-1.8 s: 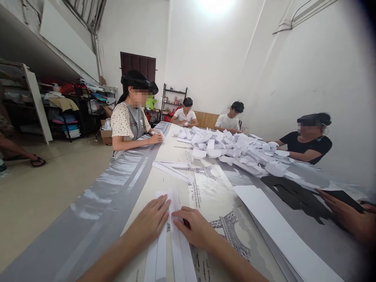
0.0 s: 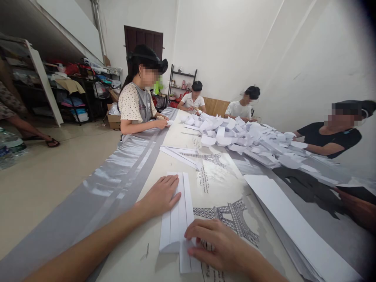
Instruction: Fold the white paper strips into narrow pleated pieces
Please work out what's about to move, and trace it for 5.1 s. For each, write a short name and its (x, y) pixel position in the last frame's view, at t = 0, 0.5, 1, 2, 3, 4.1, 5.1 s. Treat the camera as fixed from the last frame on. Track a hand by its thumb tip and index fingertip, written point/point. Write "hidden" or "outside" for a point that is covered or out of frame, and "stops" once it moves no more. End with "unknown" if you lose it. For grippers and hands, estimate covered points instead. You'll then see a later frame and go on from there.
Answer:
left hand: (181, 193)/(182, 182) (182, 193)/(183, 182) (182, 193)/(183, 182) (181, 194)/(183, 183) (181, 194)/(182, 182) (182, 194)/(183, 183) (191, 242)/(194, 213)
right hand: (189, 251)/(188, 244) (191, 266)/(188, 270) (184, 273)/(189, 268) (187, 259)/(187, 268) (186, 253)/(183, 261) (186, 249)/(184, 244) (184, 250)/(199, 225)

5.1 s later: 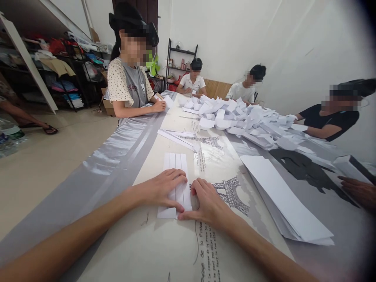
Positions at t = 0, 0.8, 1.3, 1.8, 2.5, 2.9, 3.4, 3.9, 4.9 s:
narrow folded white paper strip: (183, 185) (181, 186) (181, 186) (181, 186) (178, 186) (175, 170) (175, 174) (174, 173) (182, 160)
left hand: (185, 211)/(188, 188) (184, 220)/(186, 191) (181, 223)/(186, 190) (181, 224)/(182, 192) (181, 219)/(186, 189) (175, 176)/(179, 179) (175, 186)/(178, 188) (177, 184)/(181, 185) (154, 158)/(157, 159)
right hand: (179, 218)/(193, 198) (190, 236)/(184, 220) (198, 237)/(187, 221) (190, 224)/(187, 216) (186, 215)/(191, 221) (186, 179)/(180, 179) (186, 186)/(185, 191) (187, 186)/(184, 187) (208, 163)/(205, 170)

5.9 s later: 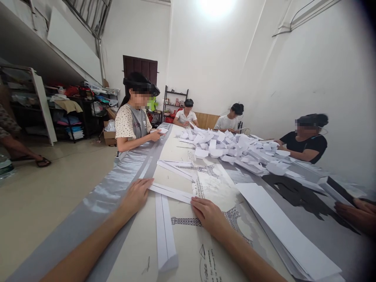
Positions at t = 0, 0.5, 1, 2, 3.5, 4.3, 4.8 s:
narrow folded white paper strip: (173, 193) (171, 173) (173, 170) stops
long white paper sheet: (276, 227) (276, 227) (276, 227) (276, 222) (197, 212) (187, 202) (197, 224)
left hand: (146, 188)/(155, 181) (148, 188)/(154, 181) (149, 188)/(154, 189) (149, 189)/(155, 187) (171, 194)/(175, 186) (183, 202)/(187, 209) (198, 226)/(197, 242)
right hand: (195, 206)/(188, 205) (191, 188)/(188, 182) (208, 182)/(208, 176) (255, 198)/(251, 198) (190, 226)/(185, 230) (208, 195)/(197, 191) (201, 209)/(192, 194)

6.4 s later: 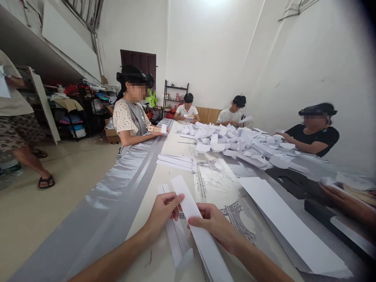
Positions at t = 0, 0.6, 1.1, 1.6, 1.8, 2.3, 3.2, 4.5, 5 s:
long white paper sheet: (196, 222) (194, 223) (194, 223) (196, 222) (197, 221) (197, 219) (196, 217) (195, 219) (203, 228)
left hand: (185, 194)/(179, 210) (179, 189)/(174, 205) (176, 186)/(176, 193) (186, 196)/(186, 207) (187, 197)/(187, 210) (192, 207)/(187, 220) (188, 200)/(185, 214) (185, 196)/(181, 211) (197, 211)/(192, 226)
right hand: (188, 221)/(187, 220) (187, 222)/(186, 222) (186, 224)/(186, 223) (188, 219)/(187, 219) (188, 217)/(188, 217) (189, 215)/(188, 217) (189, 215)/(191, 215) (195, 198)/(192, 207) (196, 197)/(197, 205)

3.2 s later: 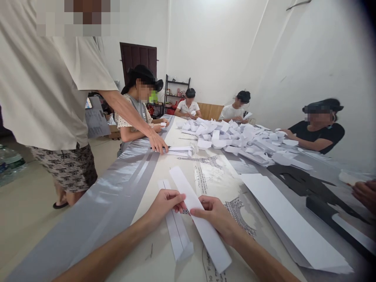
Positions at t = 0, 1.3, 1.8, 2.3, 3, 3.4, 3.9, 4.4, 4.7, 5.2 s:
long white paper sheet: (197, 211) (196, 214) (203, 223) (207, 227) (207, 228) (207, 230) (196, 218) (194, 212) (190, 206) (186, 201)
left hand: (188, 195)/(186, 209) (185, 191)/(182, 205) (198, 206)/(193, 221) (202, 213)/(196, 226) (202, 215)/(196, 228) (203, 218)/(196, 229) (189, 195)/(184, 209) (184, 188)/(179, 202) (179, 184)/(175, 197) (174, 180)/(171, 192)
right hand: (190, 210)/(192, 210) (196, 194)/(192, 202) (197, 192)/(198, 200) (201, 186)/(204, 198) (204, 184)/(204, 195) (204, 184)/(209, 200) (195, 197)/(196, 213) (193, 202)/(198, 217) (193, 200)/(199, 216) (194, 202)/(194, 213)

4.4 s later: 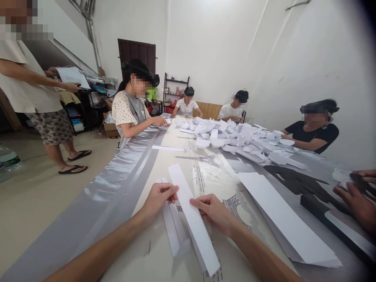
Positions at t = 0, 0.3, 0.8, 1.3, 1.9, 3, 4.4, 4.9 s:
long white paper sheet: (191, 211) (187, 205) (183, 199) (179, 193) (172, 186) (193, 211) (195, 217) (194, 237)
left hand: (181, 187)/(177, 201) (177, 183)/(173, 195) (172, 179)/(168, 191) (167, 176)/(165, 187) (160, 172)/(158, 180) (180, 186)/(182, 196) (167, 173)/(166, 177) (181, 218)/(180, 222)
right hand: (190, 200)/(195, 215) (191, 199)/(196, 214) (191, 201)/(191, 211) (191, 202)/(192, 210) (193, 200)/(193, 211) (193, 202)/(197, 214) (190, 203)/(190, 211) (186, 222)/(188, 230)

